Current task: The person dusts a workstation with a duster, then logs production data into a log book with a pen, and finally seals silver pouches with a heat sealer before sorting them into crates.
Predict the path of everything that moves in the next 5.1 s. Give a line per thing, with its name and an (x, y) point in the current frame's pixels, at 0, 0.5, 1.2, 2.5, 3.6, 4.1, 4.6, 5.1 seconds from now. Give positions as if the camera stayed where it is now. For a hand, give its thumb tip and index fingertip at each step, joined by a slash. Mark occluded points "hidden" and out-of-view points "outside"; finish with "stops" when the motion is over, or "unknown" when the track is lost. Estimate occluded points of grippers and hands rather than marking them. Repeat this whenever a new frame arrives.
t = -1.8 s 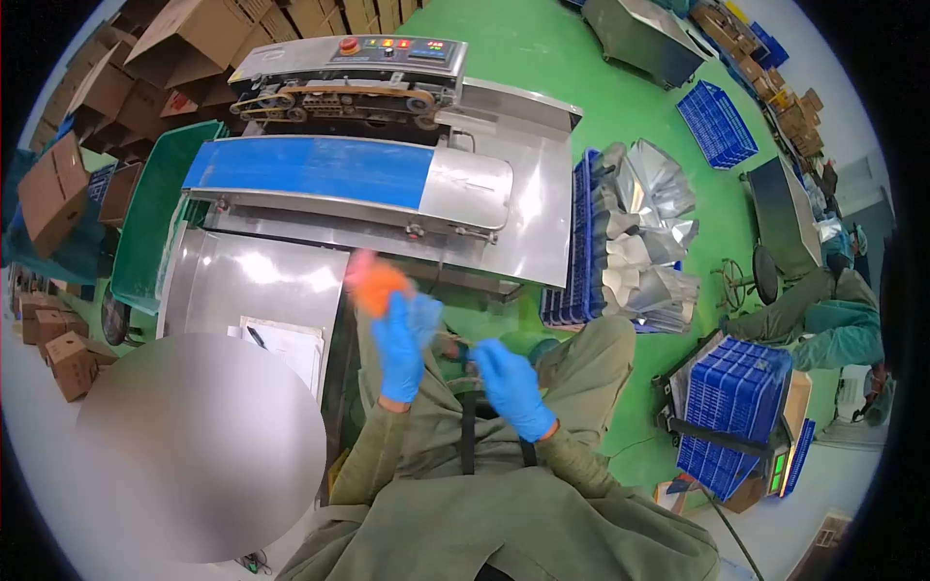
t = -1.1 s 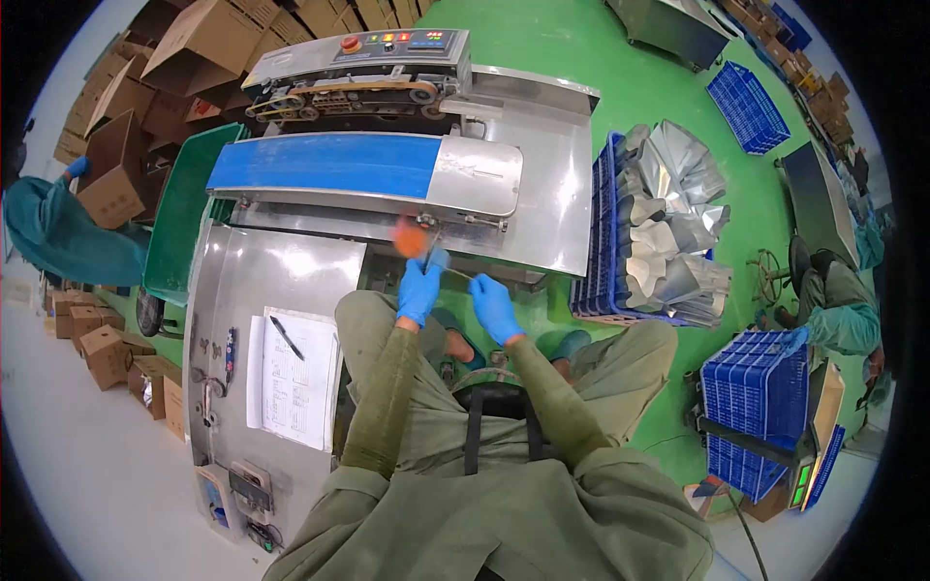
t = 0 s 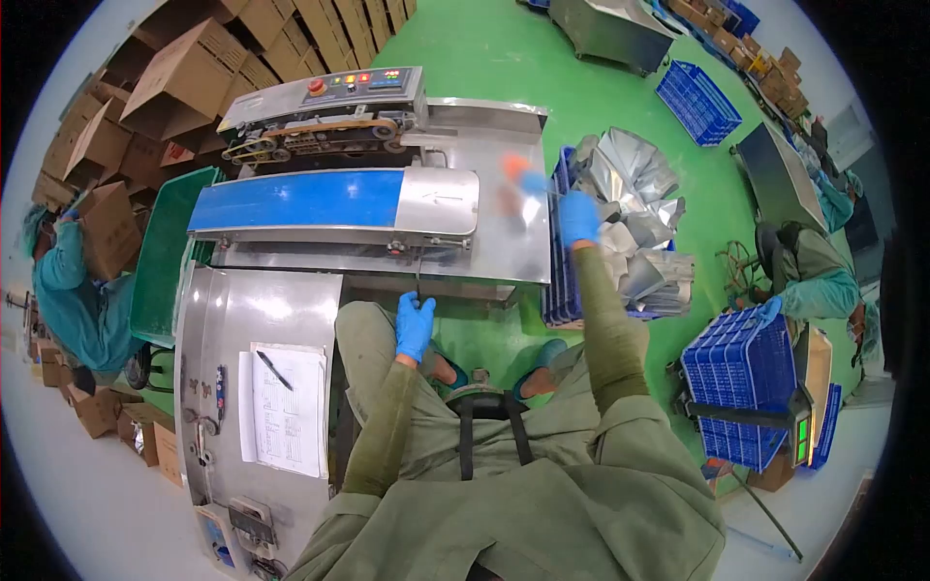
orange and blue duster: (526, 177) (559, 177) (425, 286) (603, 144) (226, 414) (226, 478) stops
left hand: (434, 300)/(416, 294) (431, 316)/(428, 338) (409, 300)/(404, 300) (438, 299)/(418, 288) (252, 419)/(256, 408) (260, 459)/(239, 465) (282, 455)/(258, 453) (283, 452)/(259, 451)
right hand: (563, 204)/(566, 208) (590, 199)/(595, 205) (475, 318)/(477, 326) (627, 172)/(631, 178) (304, 424)/(302, 416) (279, 385)/(289, 372) (268, 398)/(266, 394) (268, 397)/(266, 393)

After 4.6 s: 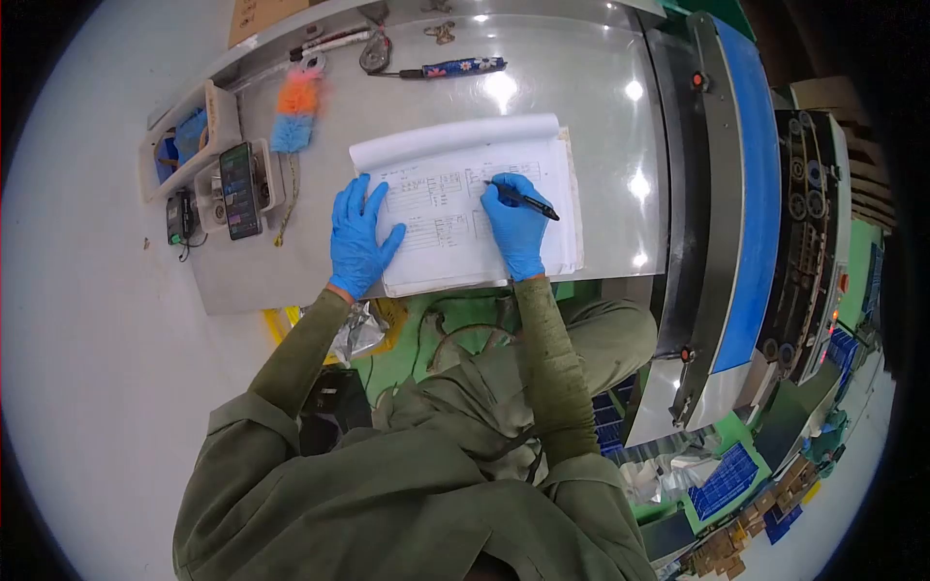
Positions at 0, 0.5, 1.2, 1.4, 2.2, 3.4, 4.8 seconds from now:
black pen: (523, 200) (522, 200) (534, 178) (542, 200) stops
silver pouch: hidden hidden hidden (629, 541) (613, 530) (748, 420) (704, 348)
left hand: (397, 227)/(381, 186) (402, 227)/(384, 186) (408, 238)/(395, 201) (408, 243)/(393, 208) (595, 387)/(586, 374) (730, 441)/(760, 421) (757, 332)/(753, 319)
right hand: (492, 190)/(496, 183) (493, 188)/(497, 181) (515, 204)/(517, 209) (587, 270)/(591, 272) (618, 519)/(615, 520) (745, 534)/(749, 537) (749, 436)/(738, 433)

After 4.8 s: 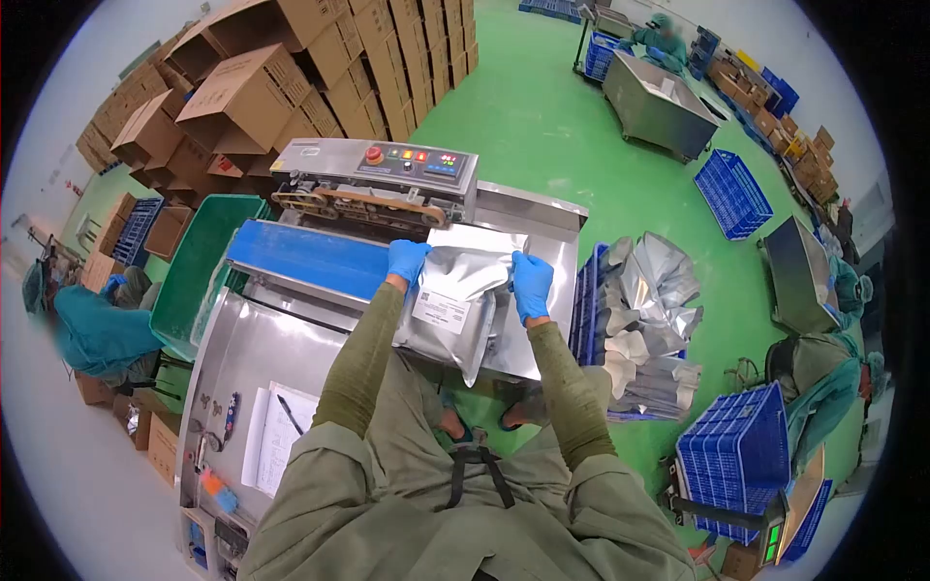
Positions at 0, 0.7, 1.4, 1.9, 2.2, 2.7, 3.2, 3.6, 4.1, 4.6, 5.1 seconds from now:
silver pouch: (459, 298) (352, 281) (268, 248) (268, 248) (268, 248) (268, 248) hidden hidden hidden hidden hidden
silver pouch: hidden (677, 278) (680, 272) (526, 228) (489, 258) (486, 284) (471, 298) (427, 296) (283, 255) stops
silver pouch: hidden hidden hidden hidden hidden hidden hidden hidden (660, 257) (663, 257) (614, 198)
left hand: (428, 251)/(419, 255) (332, 253)/(326, 254) (459, 327)/(457, 317) (541, 299)/(542, 249) (462, 300)/(464, 268) (427, 264)/(431, 250) (436, 251)/(432, 259) (405, 242)/(400, 246) (314, 309)/(309, 310) (347, 333)/(341, 329) (601, 283)/(575, 215)
right hand: (517, 251)/(513, 266) (606, 267)/(605, 272) (691, 285)/(684, 305) (570, 245)/(587, 255) (523, 269)/(527, 260) (551, 275)/(552, 267) (531, 257)/(522, 268) (491, 248)/(491, 253) (635, 262)/(646, 262) (665, 265)/(665, 271) (668, 194)/(674, 212)

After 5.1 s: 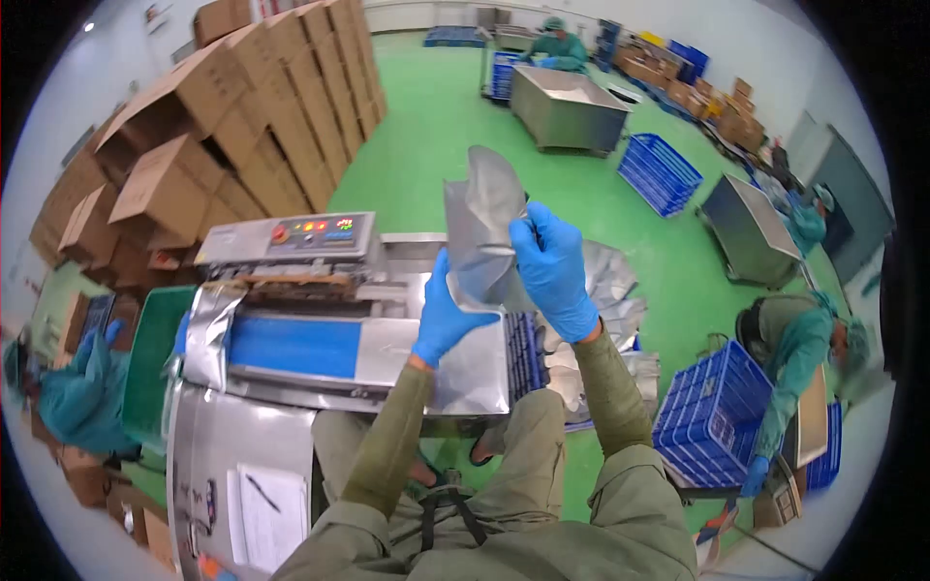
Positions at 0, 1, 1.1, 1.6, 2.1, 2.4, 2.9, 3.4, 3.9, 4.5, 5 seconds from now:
silver pouch: (484, 232) (387, 350) (389, 351) (394, 351) (354, 355) (295, 358) (233, 348) (233, 348) (233, 348) (233, 348) hidden
silver pouch: hidden (578, 272) (578, 272) (578, 272) (578, 272) (578, 272) (588, 266) (512, 235) (385, 305) (386, 361) (387, 354)
left hand: (495, 317)/(456, 257) (320, 349)/(325, 338) (331, 342)/(330, 332) (352, 311)/(350, 317) (313, 306)/(313, 315) (270, 322)/(276, 325) (237, 425)/(240, 423) (423, 351)/(385, 307) (383, 359)/(364, 312) (335, 342)/(335, 324) (352, 312)/(348, 319)
right hand: (518, 219)/(531, 235) (447, 343)/(446, 328) (436, 334)/(437, 323) (430, 306)/(428, 316) (389, 308)/(388, 301) (406, 277)/(402, 288) (578, 262)/(580, 263) (538, 220)/(537, 216) (404, 326)/(409, 290) (441, 336)/(440, 321) (431, 300)/(431, 314)

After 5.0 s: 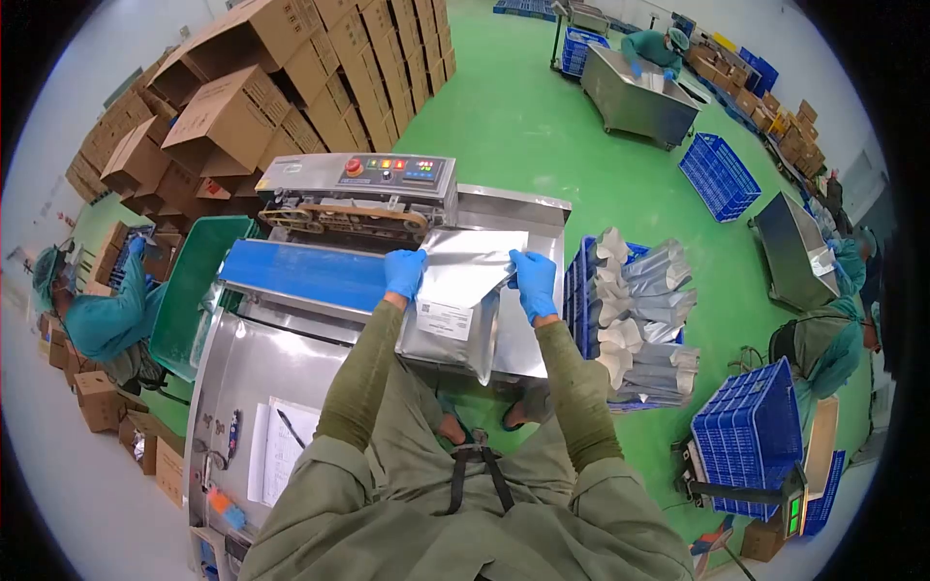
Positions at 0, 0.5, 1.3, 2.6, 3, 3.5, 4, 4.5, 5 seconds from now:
silver pouch: (459, 298) (416, 287) (333, 257) (333, 257) hidden hidden hidden hidden hidden
silver pouch: (657, 264) (657, 264) (639, 213) (459, 289) (461, 298) (403, 294) (315, 276) stops
silver pouch: hidden hidden hidden hidden hidden (619, 267) (614, 264) (657, 162) (453, 249)
left hand: (424, 253)/(418, 260) (371, 243)/(376, 253) (377, 353)/(376, 349) (403, 275)/(404, 251) (426, 254)/(418, 263) (369, 242)/(372, 249) (297, 317)/(289, 313) (556, 277)/(523, 221) (442, 302)/(436, 276)
right hand: (513, 248)/(511, 263) (475, 230)/(471, 242) (637, 190)/(640, 190) (520, 263)/(528, 259) (512, 248)/(508, 263) (470, 240)/(469, 244) (602, 262)/(605, 270) (543, 194)/(559, 193) (491, 262)/(491, 246)

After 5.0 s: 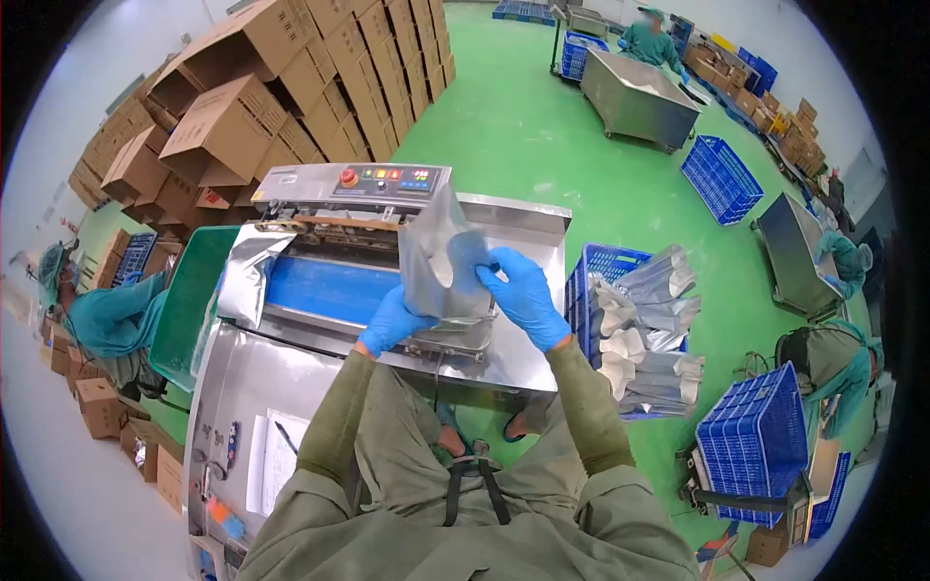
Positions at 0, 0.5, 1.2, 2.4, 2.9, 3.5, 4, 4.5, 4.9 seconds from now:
silver pouch: (442, 264) (436, 300) (441, 300) (322, 264) (322, 264) (322, 264) hidden hidden hidden
silver pouch: hidden hidden (603, 302) (638, 266) (465, 259) (452, 310) (457, 312) (420, 306) (368, 296)
left hand: (437, 316)/(430, 289) (390, 282)/(389, 267) (407, 260)/(404, 272) (433, 346)/(429, 338) (459, 313)/(446, 281) (380, 295)/(388, 281) (421, 268)/(420, 274) (387, 261)/(386, 265) (303, 308)/(293, 297)
right hand: (485, 276)/(485, 259) (507, 282)/(510, 275) (493, 260)/(492, 278) (628, 245)/(633, 252) (507, 196)/(510, 185) (525, 295)/(526, 285) (519, 269)/(516, 285) (472, 257)/(466, 272) (590, 308)/(600, 311)

